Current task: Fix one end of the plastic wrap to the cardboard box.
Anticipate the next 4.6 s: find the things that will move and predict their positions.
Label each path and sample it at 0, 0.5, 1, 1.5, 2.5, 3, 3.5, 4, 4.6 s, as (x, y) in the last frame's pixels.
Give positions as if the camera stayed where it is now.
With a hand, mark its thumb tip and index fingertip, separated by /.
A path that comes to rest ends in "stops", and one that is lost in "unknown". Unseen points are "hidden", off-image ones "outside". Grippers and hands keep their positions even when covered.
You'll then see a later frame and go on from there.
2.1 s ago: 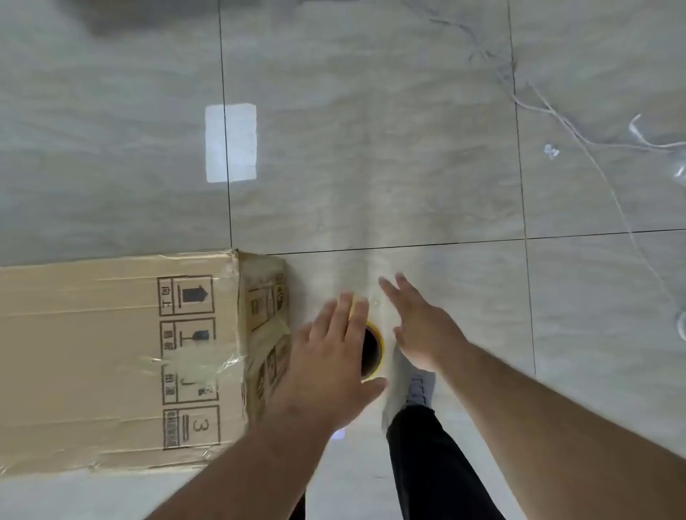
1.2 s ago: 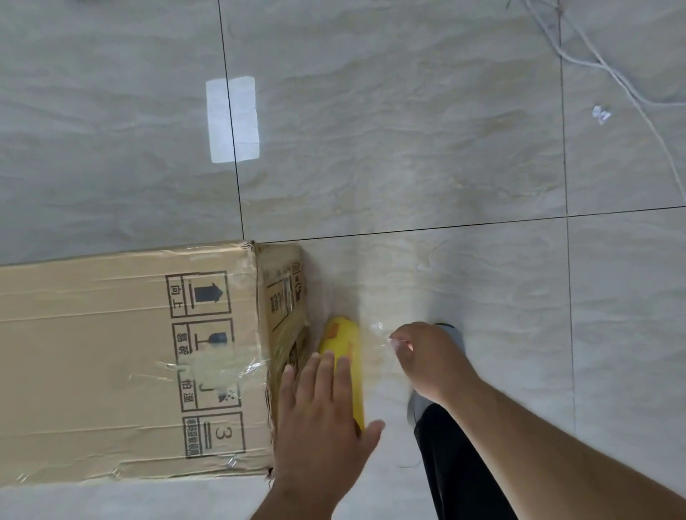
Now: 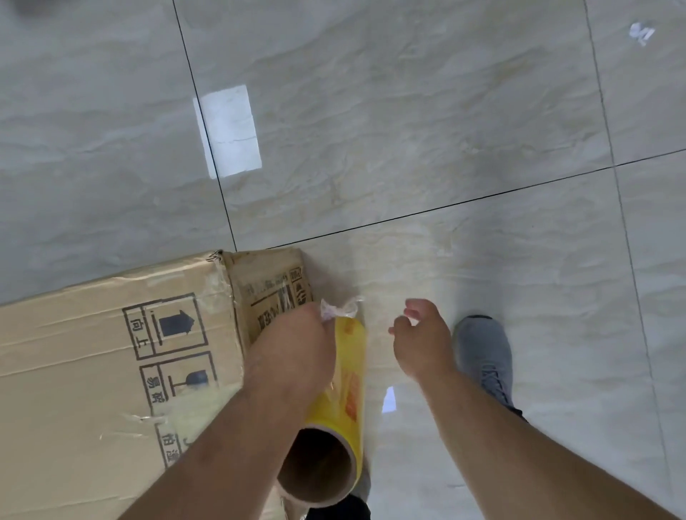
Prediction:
yellow roll of plastic wrap: (334, 402) (328, 406) (311, 389) (306, 375) (307, 378) (309, 371) stops
left hand: (322, 313)/(326, 335) (345, 313)/(333, 330) (267, 270)/(265, 279) (244, 222)/(233, 235) (222, 231)/(221, 246) (227, 236)/(222, 257) (261, 267)/(285, 255) (270, 286)/(246, 292) (267, 291)/(244, 294)
right hand: (401, 317)/(403, 298) (347, 308)/(341, 314) (328, 286)/(325, 288) (309, 259)/(302, 264) (282, 233)/(284, 254) unknown

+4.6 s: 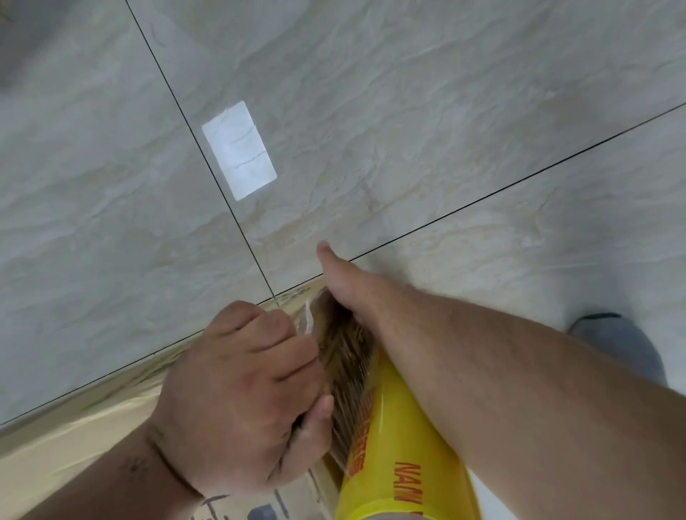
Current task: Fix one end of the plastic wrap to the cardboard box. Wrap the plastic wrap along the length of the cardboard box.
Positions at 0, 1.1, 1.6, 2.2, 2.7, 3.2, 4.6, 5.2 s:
yellow roll of plastic wrap: (402, 450) (409, 415) (412, 409) (435, 458) outside outside outside outside
left hand: (324, 378)/(292, 385) outside/(332, 506) outside/(341, 512) outside outside outside outside outside
right hand: (319, 238)/(333, 275) outside/(469, 435) (423, 444)/(408, 477) (433, 518)/outside outside outside outside outside

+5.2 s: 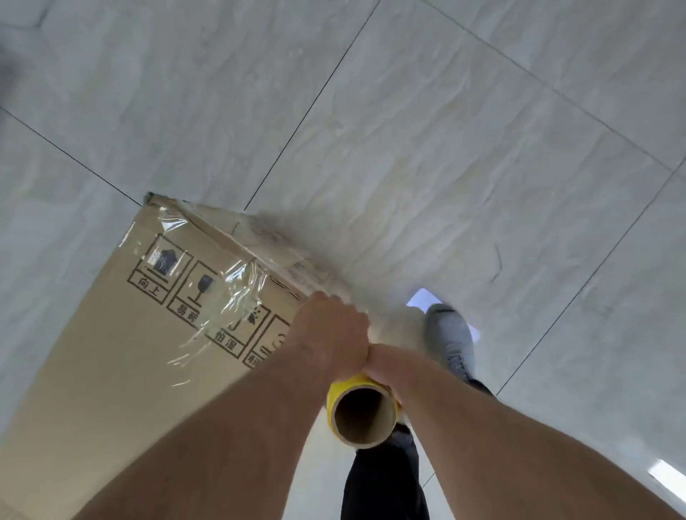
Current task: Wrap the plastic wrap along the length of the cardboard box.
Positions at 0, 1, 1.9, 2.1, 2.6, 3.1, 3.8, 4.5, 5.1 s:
yellow roll of plastic wrap: (361, 391) (369, 405) (331, 427) (331, 450) (301, 435) (294, 483) (272, 468) (252, 492) outside
left hand: (356, 325)/(351, 322) (349, 342)/(348, 335) (334, 405)/(326, 368) (333, 400)/(353, 331) (310, 390)/(329, 361) (309, 435)/(310, 409) (290, 436)/(296, 410) (268, 467)/(274, 432) (237, 479)/(257, 438)
right hand: (346, 354)/(352, 360) (344, 391)/(377, 389) (320, 414)/(328, 414) (317, 424)/(328, 432) (312, 429)/(284, 439) (293, 451)/(291, 466) (279, 464)/(262, 466) (269, 487)/(253, 490) (230, 506)/(231, 510)

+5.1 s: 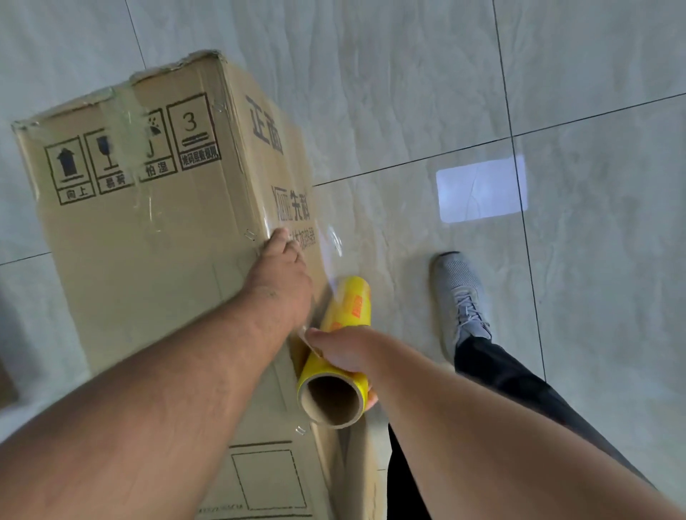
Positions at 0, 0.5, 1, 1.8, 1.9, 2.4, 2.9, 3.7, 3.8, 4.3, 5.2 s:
yellow roll of plastic wrap: (340, 348) (340, 339) (348, 371) (368, 396) (376, 405) (356, 409) (381, 439) (359, 437) (364, 452) (368, 467) (370, 489)
left hand: (308, 298)/(304, 266) (307, 304)/(313, 291) (317, 328)/(308, 290) (322, 343)/(327, 333) (323, 345)/(328, 337) (327, 364)/(331, 337) (346, 393)/(332, 365) (358, 400)/(345, 383) (348, 413)/(332, 390) (337, 423)/(341, 395) (344, 435)/(343, 401)
right hand: (318, 316)/(339, 338) (326, 317)/(338, 347) (327, 330)/(372, 346) (337, 382)/(375, 377) (343, 392)/(380, 386) (347, 382)/(368, 394) (347, 428)/(406, 402) (349, 418)/(352, 430) (345, 439)/(368, 425) (351, 433)/(389, 422) (371, 453)/(396, 446)

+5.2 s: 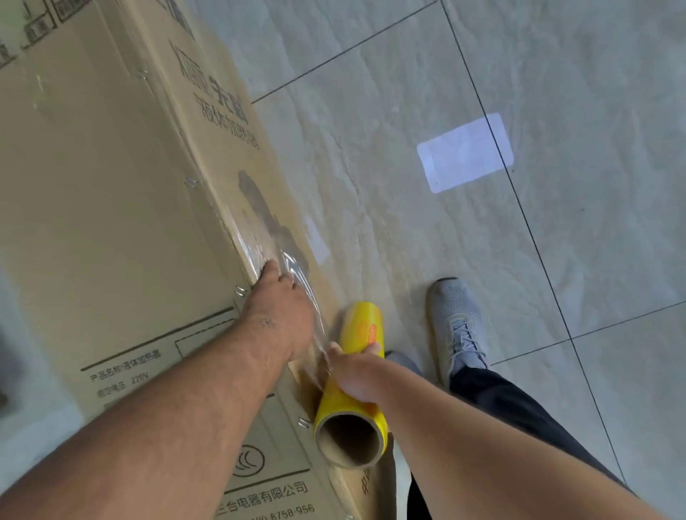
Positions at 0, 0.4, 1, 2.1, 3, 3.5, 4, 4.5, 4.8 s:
yellow roll of plastic wrap: (355, 382) (353, 378) (367, 402) (390, 446) (377, 435) (393, 473) (390, 467) (394, 479) (399, 500)
left hand: (308, 316)/(307, 290) (318, 334)/(315, 325) (317, 370)/(323, 334) (320, 380)/(323, 361) (361, 410)/(356, 388) (370, 433)/(359, 408) (364, 449)/(364, 437) (377, 457)/(367, 439) (376, 479)/(366, 448)
right hand: (347, 338)/(380, 340) (337, 354)/(349, 378) (370, 373)/(410, 367) (348, 433)/(401, 412) (388, 427)/(369, 443) (381, 454)/(401, 448) (389, 446)/(402, 449) (379, 462)/(399, 461) (365, 492)/(416, 462)

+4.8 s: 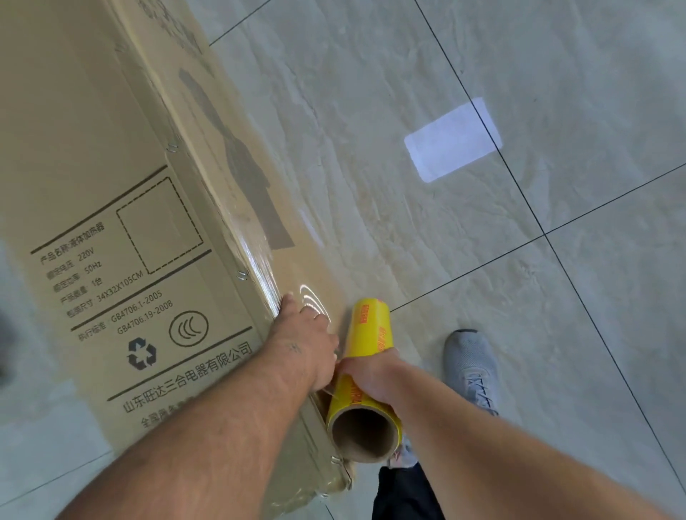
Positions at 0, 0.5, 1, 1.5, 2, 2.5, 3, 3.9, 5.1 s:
yellow roll of plastic wrap: (366, 377) (360, 369) (371, 394) (380, 402) (384, 439) (391, 436) (369, 465) (355, 486) (305, 492)
left hand: (335, 350)/(329, 331) (331, 336)/(323, 328) (334, 362)/(325, 339) (330, 378)/(346, 367) (344, 409)/(341, 379) (342, 401)/(352, 382) (346, 420)/(346, 387) (366, 456)/(352, 435) (353, 475)/(346, 448)
right hand: (324, 360)/(386, 351) (346, 341)/(361, 360) (349, 355)/(393, 355) (371, 372)/(379, 396) (383, 399)/(412, 398) (380, 407)/(380, 425) (373, 426)/(387, 438) (342, 462)/(379, 460) (307, 472)/(346, 476)

